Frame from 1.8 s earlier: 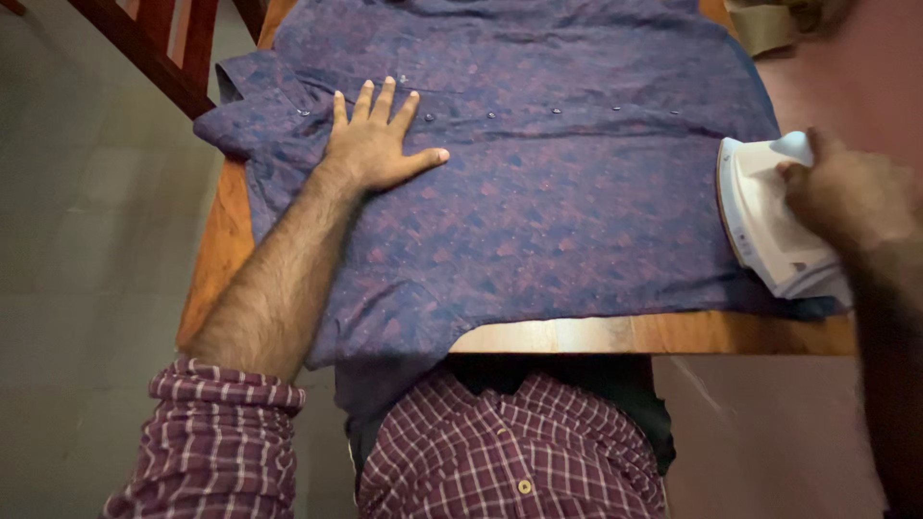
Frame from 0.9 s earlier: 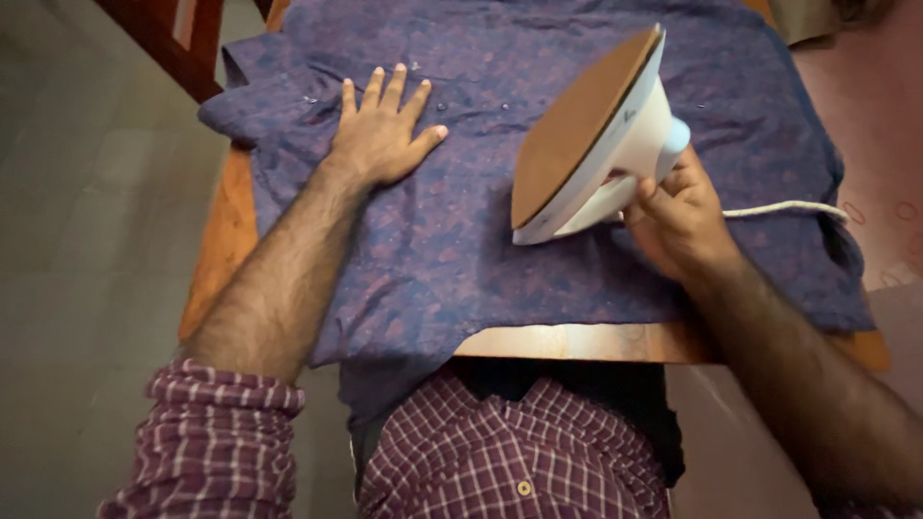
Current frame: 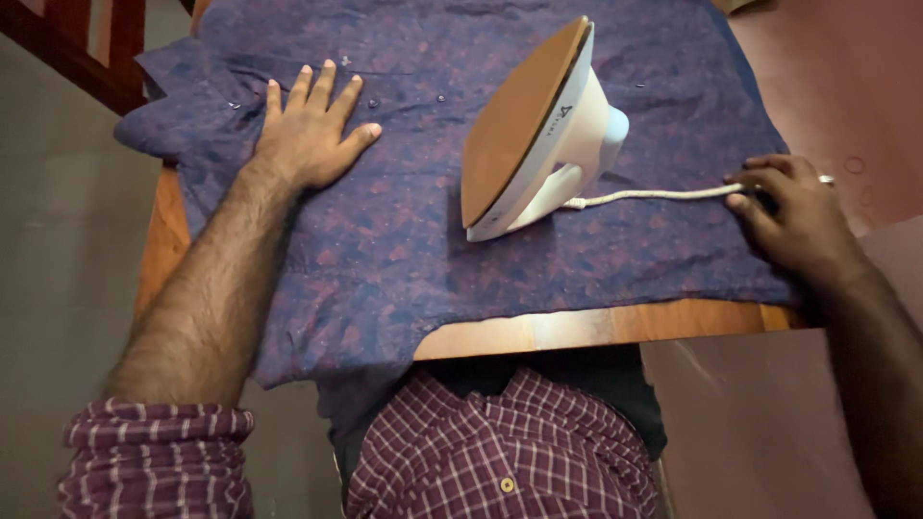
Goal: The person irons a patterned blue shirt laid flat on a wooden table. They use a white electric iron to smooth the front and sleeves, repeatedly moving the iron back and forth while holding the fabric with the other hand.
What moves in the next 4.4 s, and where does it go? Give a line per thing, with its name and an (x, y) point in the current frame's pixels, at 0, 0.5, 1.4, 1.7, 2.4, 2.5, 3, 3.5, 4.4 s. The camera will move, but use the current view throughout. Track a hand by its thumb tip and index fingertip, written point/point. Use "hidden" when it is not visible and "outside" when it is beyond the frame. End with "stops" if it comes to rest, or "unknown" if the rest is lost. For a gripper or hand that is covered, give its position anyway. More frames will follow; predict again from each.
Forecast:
left hand: (377, 131)/(354, 77) (383, 133)/(364, 85) (420, 154)/(417, 129) (417, 146)/(413, 120) (417, 148)/(408, 128) (417, 149)/(408, 132) (417, 147)/(407, 134) (392, 129)/(360, 121) (333, 76)/(313, 74)
right hand: (733, 200)/(739, 179) (755, 169)/(765, 166) (621, 157)/(623, 123) (631, 137)/(638, 95) (725, 115)/(730, 108) (725, 114)/(732, 110) (723, 140)/(738, 120) (719, 123)/(756, 129) (752, 54)/(767, 49)

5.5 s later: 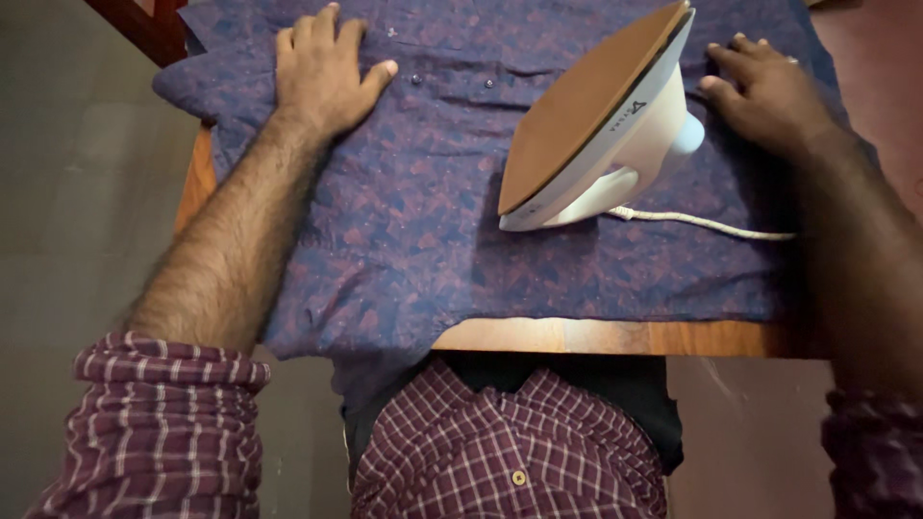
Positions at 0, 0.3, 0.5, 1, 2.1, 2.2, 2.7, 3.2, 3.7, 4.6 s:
white electric iron: (603, 127) (603, 127) (603, 127) (603, 127) (603, 127) (603, 127) (603, 127) (600, 111) (519, 180) (608, 171)
left hand: (394, 67)/(359, 19) (402, 71)/(356, 14) (401, 24)/outside (431, 49)/outside (424, 69)/(389, 10) (424, 67)/(389, 8) (427, 70)/(390, 12) (428, 71)/(389, 14) (422, 63)/(391, 11) (438, 91)/(388, 29)
right hand: (703, 82)/(713, 43) (697, 59)/(727, 24) (684, 33)/(696, 22) (661, 28)/outside (690, 47)/(697, 25) (697, 41)/(712, 15) (758, 8)/outside (610, 156)/(647, 98) (509, 149)/(497, 82) (600, 122)/(625, 85)

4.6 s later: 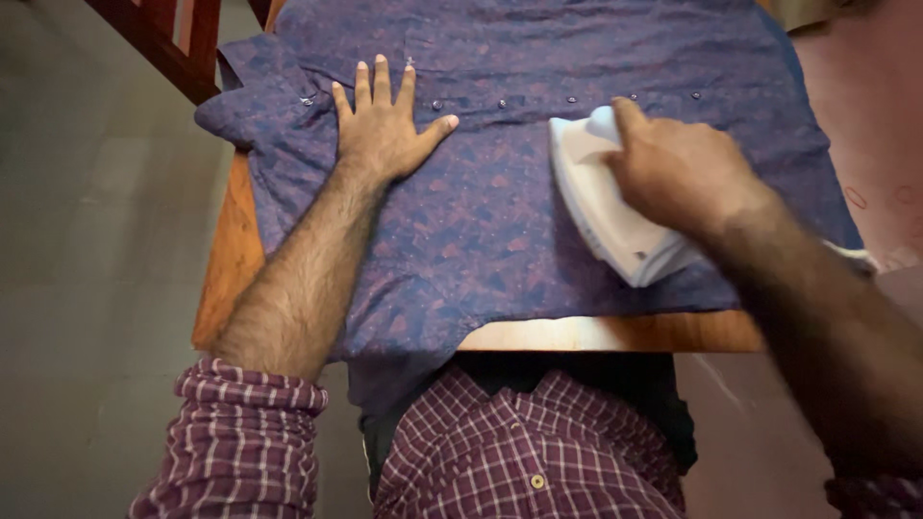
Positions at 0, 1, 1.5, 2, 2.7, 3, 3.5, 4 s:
white electric iron: (617, 195) (840, 203) (710, 171) (631, 186) (764, 184) (799, 181) (838, 176) (704, 195)
left hand: (453, 122)/(404, 66) (439, 102)/(397, 60) (511, 166)/(511, 114) (518, 175)/(511, 112) (521, 178)/(510, 109) (520, 177)/(509, 109) (522, 176)/(509, 109) (483, 129)/(447, 66)
right hand: (609, 151)/(630, 115) (850, 156)/(884, 129) (725, 138)/(744, 85) (624, 139)/(642, 95) (779, 132)/(808, 108) (816, 131)/(851, 99) (855, 121)/(899, 99) (721, 149)/(739, 95)

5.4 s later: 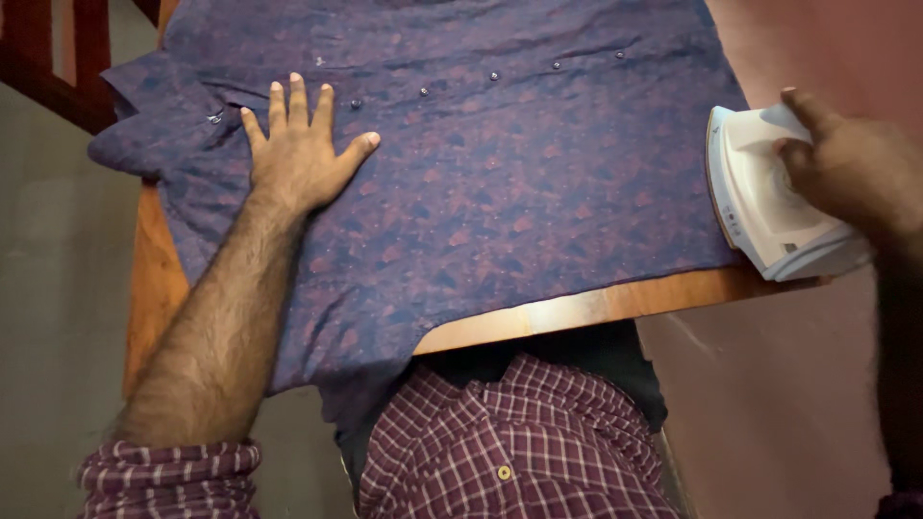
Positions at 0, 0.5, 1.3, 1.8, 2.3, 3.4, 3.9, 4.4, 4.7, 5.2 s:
white electric iron: (774, 190) (621, 167) (529, 186) (641, 162) (742, 161) (434, 228) (519, 182) (643, 153) (702, 145) (736, 144)
left hand: (376, 140)/(322, 85) (368, 136)/(323, 90) (343, 130)/(320, 90) (351, 128)/(315, 88) (358, 132)/(311, 87) (346, 128)/(308, 86) stops
right hand: (791, 147)/(800, 97) (627, 130)/(635, 71) (510, 142)/(515, 92) (646, 116)/(659, 80) (752, 108)/(776, 91) (401, 200)/(413, 163) (501, 135)/(519, 101) (639, 101)/(666, 70) (711, 92)/(740, 64) (746, 90)/(783, 66)

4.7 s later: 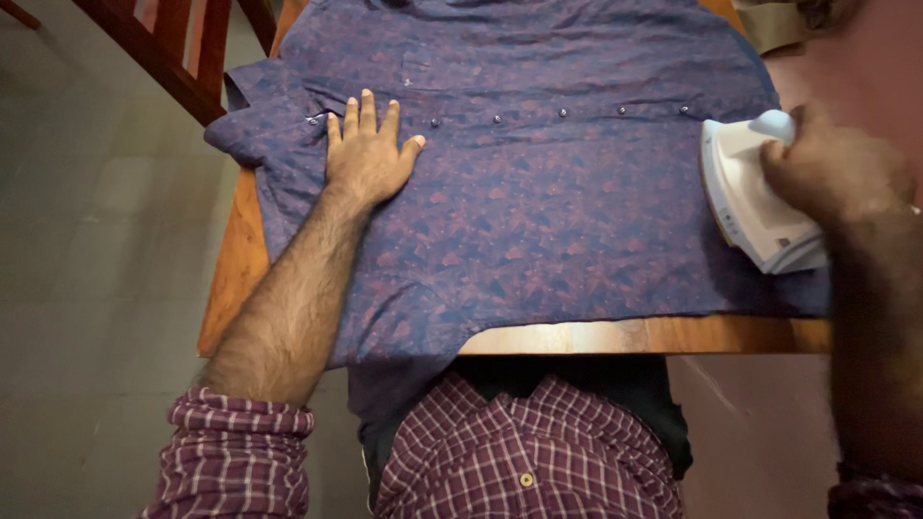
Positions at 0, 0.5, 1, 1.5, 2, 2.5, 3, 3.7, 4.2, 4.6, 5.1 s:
white electric iron: (761, 192) (796, 195) (770, 169) (756, 162) (772, 166) (791, 166) (652, 169) (425, 230) (432, 173) (434, 176) (407, 203)
left hand: (422, 141)/(390, 102) (423, 141)/(389, 102) (422, 139)/(388, 101) (425, 140)/(391, 100) (424, 140)/(389, 100) (426, 137)/(389, 97) (357, 75)/(356, 73) (319, 93)/(334, 124) (323, 100)/(329, 125) (332, 117)/(327, 123) (312, 112)/(316, 110)
right hand: (777, 142)/(809, 119) (812, 144)/(853, 125) (791, 118)/(827, 95) (773, 105)/(803, 86) (789, 114)/(827, 92) (809, 115)/(852, 101) (661, 136)/(683, 101) (396, 211)/(401, 181) (408, 140)/(421, 114) (410, 144)/(420, 117) (383, 176)/(390, 141)

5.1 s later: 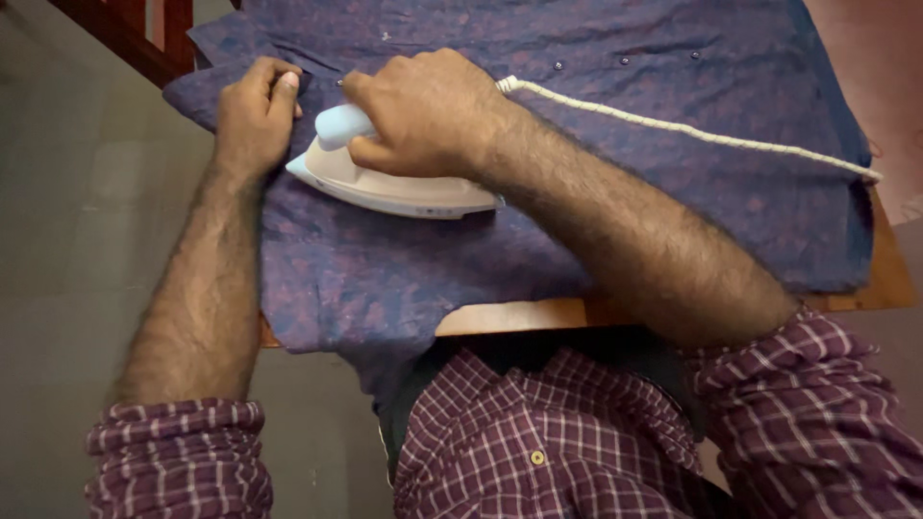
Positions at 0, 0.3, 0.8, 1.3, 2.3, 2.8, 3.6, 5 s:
white electric iron: (397, 170) (401, 136) (364, 173) (355, 158) (366, 163) (396, 132) (475, 218) (625, 145)
left hand: (292, 74)/(296, 73) (283, 76)/(289, 72) (232, 50)/(262, 55) (161, 51)/(249, 75) (303, 98)/(271, 90) (313, 102)/(294, 98) (307, 99)/(292, 89) (340, 97)/(327, 84)
right hand: (367, 141)/(373, 101) (378, 111)/(378, 69) (326, 159)/(322, 119) (309, 136)/(309, 105) (329, 142)/(332, 109) (364, 100)/(381, 72) (465, 212)/(453, 172) (605, 93)/(637, 53)

